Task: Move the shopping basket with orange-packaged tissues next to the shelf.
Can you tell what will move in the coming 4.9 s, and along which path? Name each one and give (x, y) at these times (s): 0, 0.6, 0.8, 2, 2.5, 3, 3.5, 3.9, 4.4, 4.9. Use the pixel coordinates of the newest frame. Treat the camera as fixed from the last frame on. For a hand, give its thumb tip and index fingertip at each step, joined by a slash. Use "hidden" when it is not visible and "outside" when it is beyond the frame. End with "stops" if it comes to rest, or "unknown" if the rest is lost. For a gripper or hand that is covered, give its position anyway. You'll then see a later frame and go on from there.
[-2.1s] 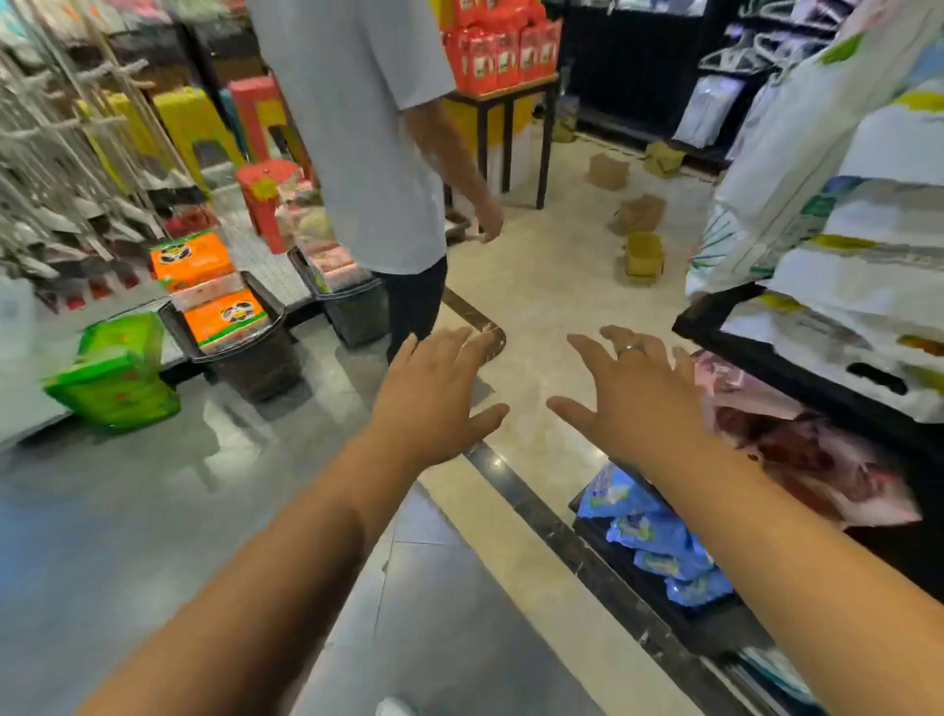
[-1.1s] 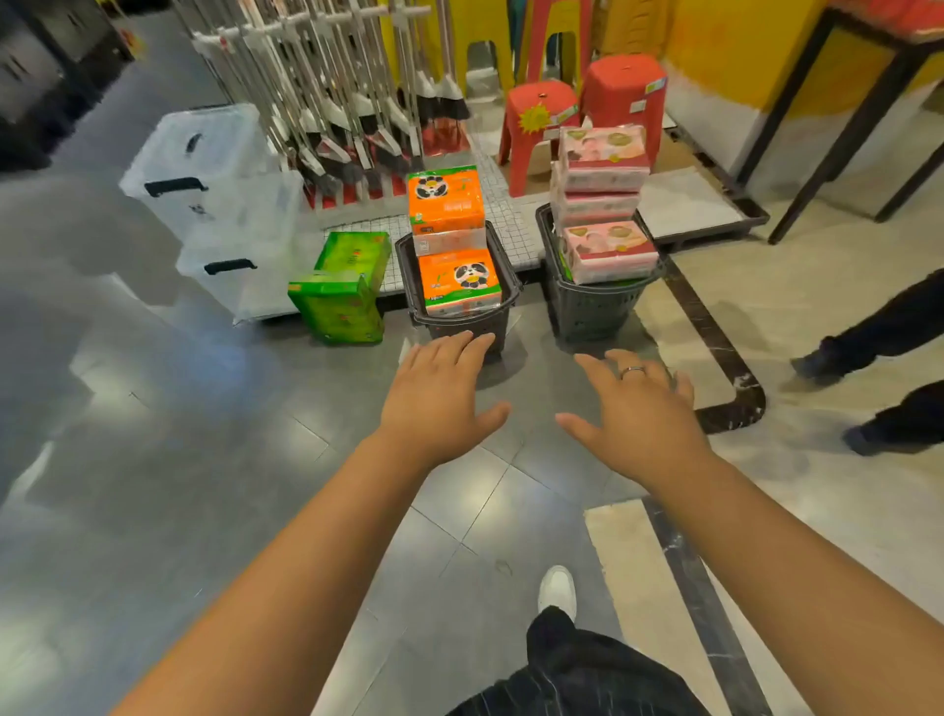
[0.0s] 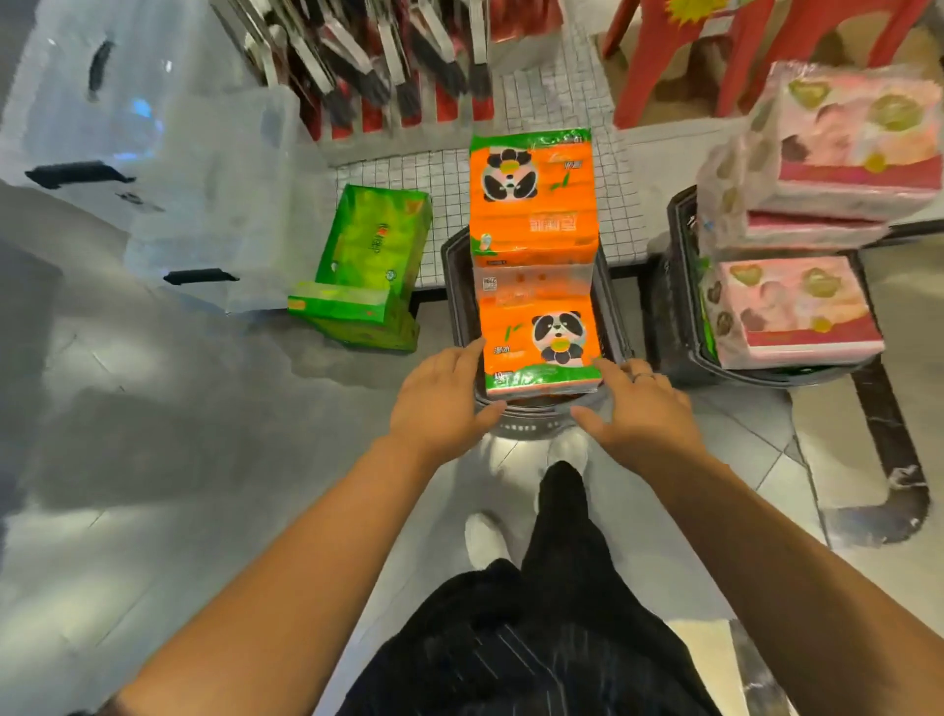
black shopping basket with orange tissue packs: (535, 313) (535, 313) (533, 323) (530, 327) (548, 339) (581, 359) (694, 654) outside outside outside
left hand: (502, 386)/(479, 321) (503, 311)/(475, 297) (498, 326)/(467, 313) (491, 324)/(458, 304) (500, 323)/(470, 294) (523, 329)/(526, 272) (636, 598)/(687, 495) outside outside unknown
right hand: (575, 392)/(596, 340) (584, 325)/(596, 301) (579, 321)/(595, 304) (579, 319)/(603, 306) (601, 352)/(632, 339) (633, 425)/(708, 426) outside outside outside unknown

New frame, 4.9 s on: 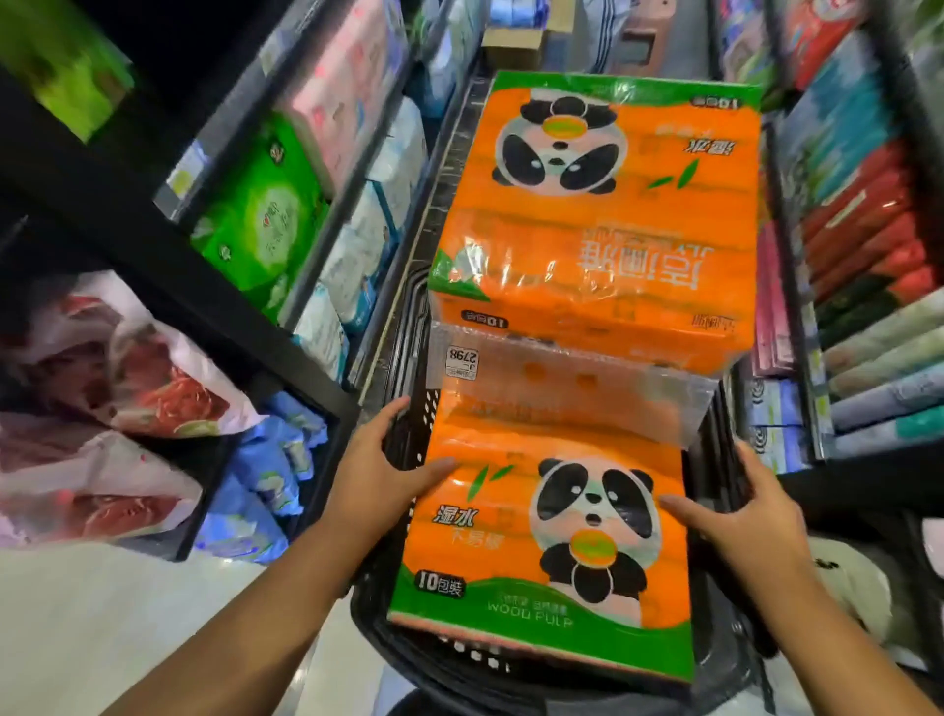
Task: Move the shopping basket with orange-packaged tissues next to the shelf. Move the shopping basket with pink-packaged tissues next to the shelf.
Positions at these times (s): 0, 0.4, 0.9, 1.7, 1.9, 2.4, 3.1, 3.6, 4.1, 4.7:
black shopping basket with orange tissue packs: (561, 450) (542, 206) (502, 81) (473, 108) (464, 122) (459, 130) (462, 97) (462, 97) hidden hidden
left hand: (455, 457)/(405, 388) (465, 200)/(432, 183) (448, 75)/(429, 63) (437, 107)/(428, 95) (431, 122)/(421, 112) (429, 132)/(413, 121) (452, 94)/(454, 78) (570, 49)/(609, 19) (708, 164)/(795, 158) (749, 498)/(826, 605)
right hand: (658, 485)/(727, 425) (614, 223)/(675, 192) (544, 78)/(583, 78) (499, 121)/(521, 113) (489, 131)/(511, 127) (484, 138)/(513, 138) (484, 89)/(514, 86) (585, 66)/(625, 68) (710, 190)/(767, 226) (700, 527)/(673, 617)

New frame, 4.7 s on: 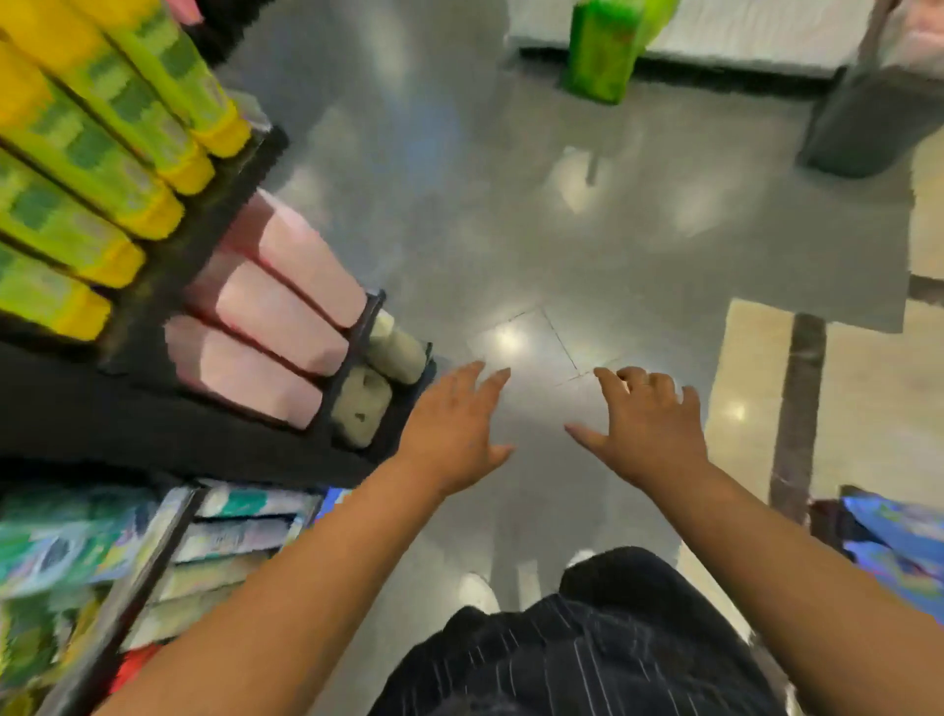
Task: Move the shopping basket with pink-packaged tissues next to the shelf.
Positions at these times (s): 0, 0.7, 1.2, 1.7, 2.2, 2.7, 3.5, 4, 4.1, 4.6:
black shopping basket with pink tissue packs: (878, 103) (878, 103) (878, 103) (878, 103) (878, 103) (878, 103) (881, 104) (882, 105) (885, 106) (911, 94)
left hand: (527, 422)/(514, 343) (857, 103)/(862, 48) outside outside outside outside (923, 8)/(888, 17) (914, 10)/(890, 13) (915, 9)/(890, 10) outside
right hand: (576, 407)/(609, 353) (903, 102)/outside outside outside outside outside outside outside outside outside

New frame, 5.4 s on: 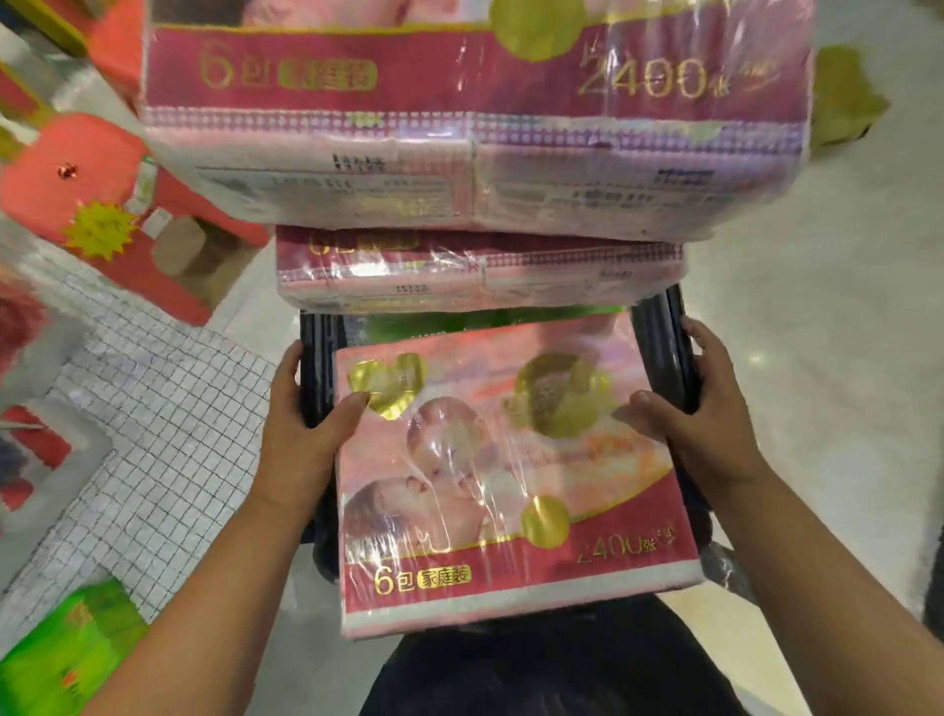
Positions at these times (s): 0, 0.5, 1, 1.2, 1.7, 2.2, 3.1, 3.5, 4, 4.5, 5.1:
black shopping basket with pink tissue packs: (497, 391) (879, 697) outside outside hidden hidden hidden hidden hidden outside outside
left hand: (374, 395)/(323, 334) (730, 623)/(670, 460) outside outside unknown
right hand: (642, 400)/(683, 322) outside unknown

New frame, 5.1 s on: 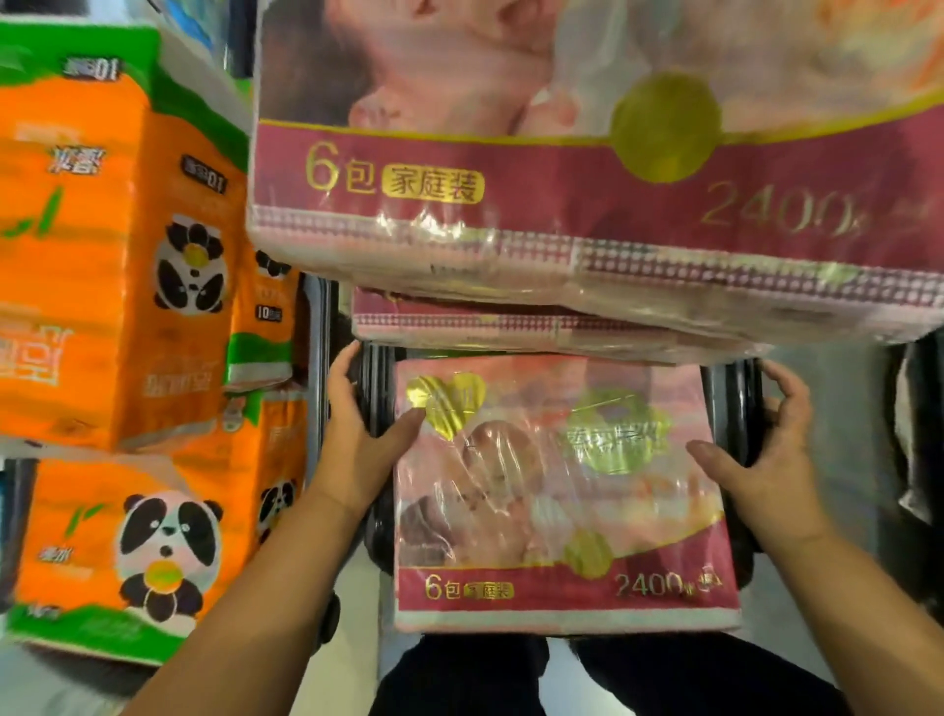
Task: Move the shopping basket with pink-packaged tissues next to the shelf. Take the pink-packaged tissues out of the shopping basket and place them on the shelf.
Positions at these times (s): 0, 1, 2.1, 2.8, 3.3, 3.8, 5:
black shopping basket with pink tissue packs: (561, 428) (538, 477) (613, 616) (613, 616) (613, 616) (613, 616) hidden
pink tissue pack with baby picture: (619, 126) (634, 188) outside (652, 77) hidden hidden hidden
left hand: (423, 408)/(367, 341) (414, 482)/(364, 411) outside (439, 26)/(219, 57) unknown
right hand: (683, 446)/(757, 357) (670, 507)/(743, 435) outside (787, 139)/outside unknown

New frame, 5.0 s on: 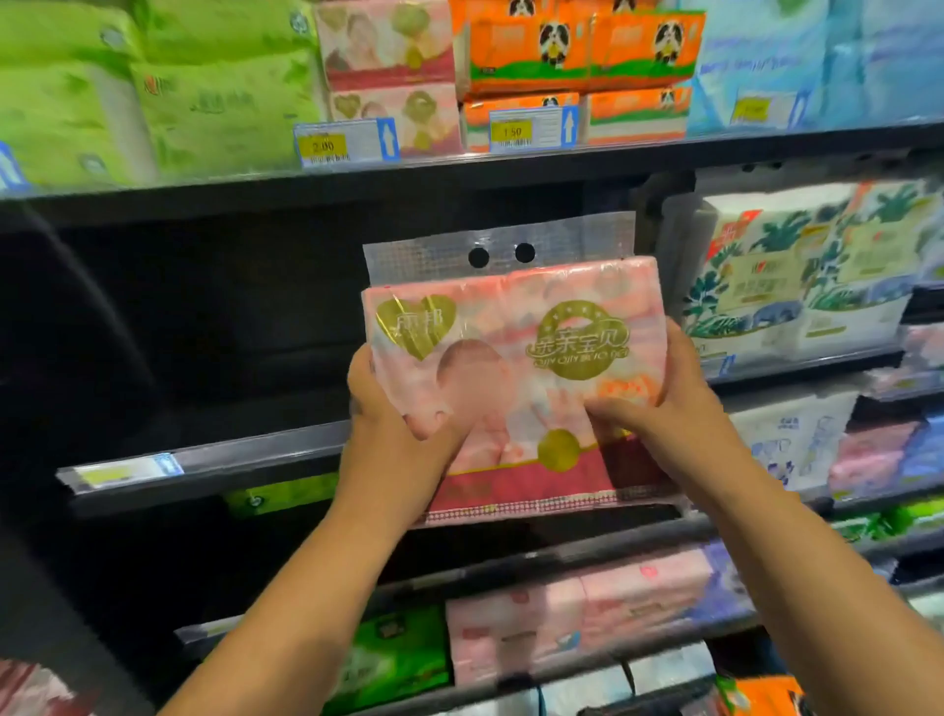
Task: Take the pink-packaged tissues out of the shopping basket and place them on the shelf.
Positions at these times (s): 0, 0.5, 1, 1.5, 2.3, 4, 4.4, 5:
pink tissue pack with baby picture: (524, 387) (519, 323) (504, 316) (502, 318) (510, 294) (526, 272) stops
left hand: (477, 407)/(382, 335) (504, 307)/(438, 264) (482, 310)/(423, 292) (469, 374)/(420, 312) (474, 343)/(429, 300) (495, 347)/(479, 295) (495, 360)/(478, 316) (519, 465)/(515, 399)
right hand: (588, 402)/(632, 319) (566, 314)/(587, 260) (543, 316)/(572, 284) (555, 361)/(581, 328) (538, 344)/(524, 314) unknown

